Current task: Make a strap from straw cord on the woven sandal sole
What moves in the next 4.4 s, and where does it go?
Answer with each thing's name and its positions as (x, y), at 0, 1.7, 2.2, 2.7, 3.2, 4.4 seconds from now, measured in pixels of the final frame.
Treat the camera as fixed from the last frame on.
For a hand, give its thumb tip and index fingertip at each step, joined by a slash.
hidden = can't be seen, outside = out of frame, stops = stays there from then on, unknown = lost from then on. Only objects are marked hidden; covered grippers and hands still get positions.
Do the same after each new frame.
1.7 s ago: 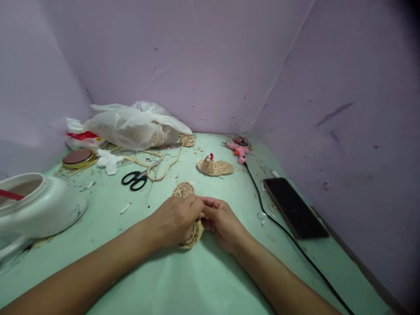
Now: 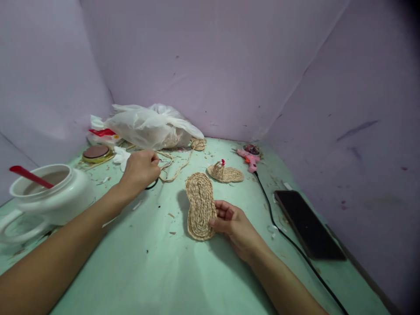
woven straw sandal sole: (201, 207) (199, 209) (200, 207) (201, 206) (203, 222) (208, 216)
left hand: (155, 163)/(157, 167) (112, 114)/(108, 138) (174, 168)/(171, 173) (200, 203)/(203, 194) (191, 212)/(181, 221) (158, 161)/(157, 163)
right hand: (207, 222)/(207, 206) (205, 226)/(206, 209) (207, 224)/(207, 207) (208, 216)/(205, 205) (225, 215)/(222, 217) (224, 211)/(221, 210)

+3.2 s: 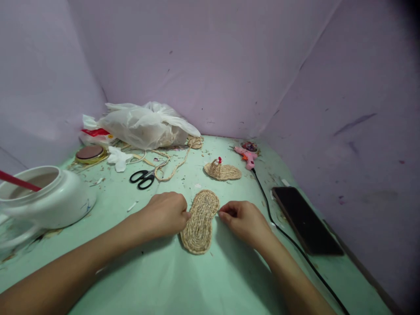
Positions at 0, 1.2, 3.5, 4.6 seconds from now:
braided straw cord: (172, 175) (172, 175) (168, 178) (202, 171)
left hand: (188, 212)/(177, 221) (152, 160)/(151, 163) (162, 140)/(163, 148) (186, 182)/(188, 185)
right hand: (222, 214)/(219, 216) (221, 209)/(218, 208) (218, 205)/(216, 204) (221, 180)/(220, 183)

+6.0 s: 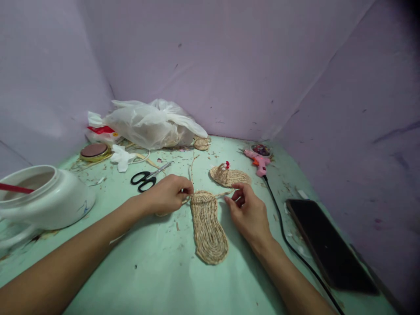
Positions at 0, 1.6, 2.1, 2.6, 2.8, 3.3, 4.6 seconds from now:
braided straw cord: (193, 188) (205, 186) (195, 200) (195, 205) (196, 197) (201, 192) (196, 194)
left hand: (185, 195)/(190, 200) (186, 186)/(199, 182) (188, 200)/(190, 204) (183, 209)/(184, 212) (186, 199)/(184, 207) (192, 196)/(195, 202) (189, 202)/(190, 206)
right hand: (228, 198)/(229, 188) (231, 199)/(226, 201) (238, 194)/(232, 191) (226, 200)/(218, 197) (229, 198)/(223, 199) (225, 201)/(222, 199) (221, 203)/(218, 204)

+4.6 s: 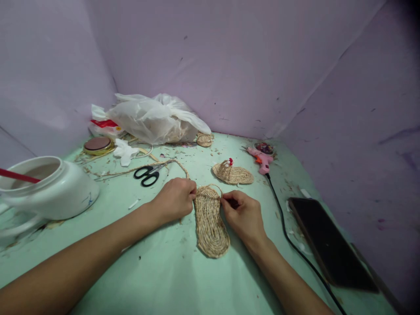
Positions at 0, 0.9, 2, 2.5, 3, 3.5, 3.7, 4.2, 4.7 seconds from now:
left hand: (192, 197)/(193, 201) (188, 197)/(189, 203) (184, 200)/(191, 203) (184, 200)/(192, 203) (185, 198)/(191, 200) (183, 199)/(189, 202) (183, 199)/(189, 202) (183, 199)/(188, 202) (191, 194)/(197, 194)

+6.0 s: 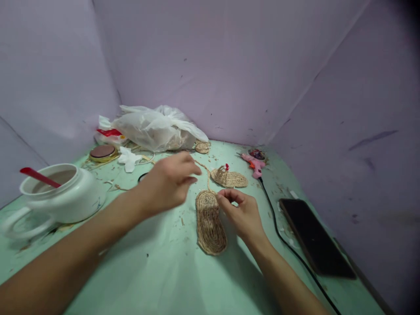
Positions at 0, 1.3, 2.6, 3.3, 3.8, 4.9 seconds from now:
braided straw cord: (205, 171) (143, 211) (186, 190) (215, 191) (229, 204) (197, 202)
left hand: (189, 176)/(197, 179) (209, 189)/(210, 195) (158, 141)/(154, 142) (201, 192)/(213, 197) (200, 178)/(210, 183) (200, 171)/(207, 175)
right hand: (220, 197)/(218, 202) (209, 191)/(213, 188) (192, 203)/(190, 210) (205, 192)/(209, 198) (212, 190)/(212, 186) (202, 183)/(209, 169)

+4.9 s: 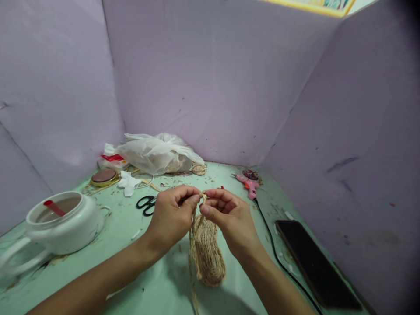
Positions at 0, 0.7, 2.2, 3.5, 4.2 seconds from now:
braided straw cord: (195, 227) (195, 242) (198, 222) (207, 198) (213, 195)
black-handled scissors: (150, 203) (150, 203) (150, 203) (158, 194) (157, 196)
left hand: (197, 197)/(203, 201) (206, 201)/(205, 211) (198, 225)/(189, 232) (154, 203)/(157, 195) (154, 203)/(153, 198)
right hand: (199, 208)/(205, 195) (204, 203)/(207, 196) (196, 220)/(191, 226) (212, 201)/(212, 215) (219, 194)/(217, 206)

